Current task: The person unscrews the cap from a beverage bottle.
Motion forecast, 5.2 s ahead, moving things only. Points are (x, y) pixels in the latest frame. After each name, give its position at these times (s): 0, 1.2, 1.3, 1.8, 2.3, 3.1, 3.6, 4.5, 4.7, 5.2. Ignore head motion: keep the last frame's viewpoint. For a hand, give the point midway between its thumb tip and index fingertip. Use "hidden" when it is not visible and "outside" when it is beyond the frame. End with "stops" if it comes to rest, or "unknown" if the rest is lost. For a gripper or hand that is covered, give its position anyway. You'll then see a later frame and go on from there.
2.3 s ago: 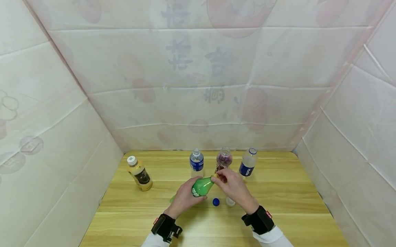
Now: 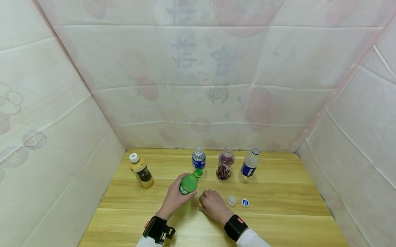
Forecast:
green Sprite bottle: (185, 188) (176, 171) (175, 168) (177, 163) stops
left hand: (190, 185) (175, 164) (174, 161) (174, 156) (174, 157) (165, 167) (153, 172) (131, 168) (131, 167) (134, 166)
right hand: (198, 209) (211, 190) stops

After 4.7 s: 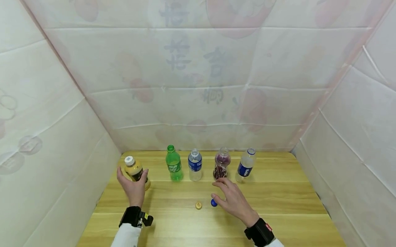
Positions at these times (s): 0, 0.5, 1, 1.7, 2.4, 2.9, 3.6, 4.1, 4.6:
yellow bottle with black label: (137, 174) (137, 173) (139, 173) (161, 180) (187, 187) (193, 190) (194, 191) stops
white bottle cap: (129, 160) (129, 160) (132, 160) (164, 165) (201, 175) (212, 179) stops
left hand: (127, 170) (130, 168) (134, 168) (160, 176) (189, 184) (197, 189) (197, 189) (198, 191) (200, 192)
right hand: (210, 193) (210, 193) (211, 192) (211, 190) (209, 177) (207, 179) stops

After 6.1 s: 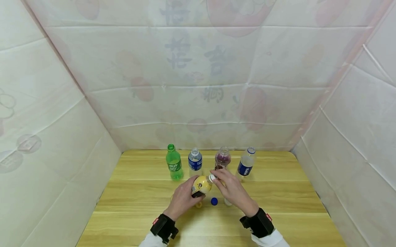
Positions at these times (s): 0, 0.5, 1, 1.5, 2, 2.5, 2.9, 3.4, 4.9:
white bottle cap: (212, 178) (214, 177) (214, 177) (214, 177) (214, 177) (215, 177) (215, 176) (224, 177) (250, 197)
right hand: (209, 178) (210, 173) (209, 178) (209, 179) (211, 176) (210, 178) (211, 178) (222, 181) (248, 200)

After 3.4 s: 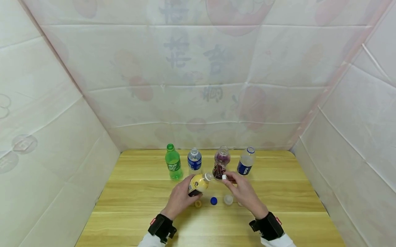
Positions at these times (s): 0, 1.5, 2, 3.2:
yellow bottle with black label: (193, 189) (189, 188) (188, 187) (182, 184)
white bottle cap: (224, 177) (250, 196) (251, 199) (252, 200)
left hand: (196, 188) (191, 186) (190, 186) (184, 181)
right hand: (221, 180) (248, 200) (249, 202) (255, 188)

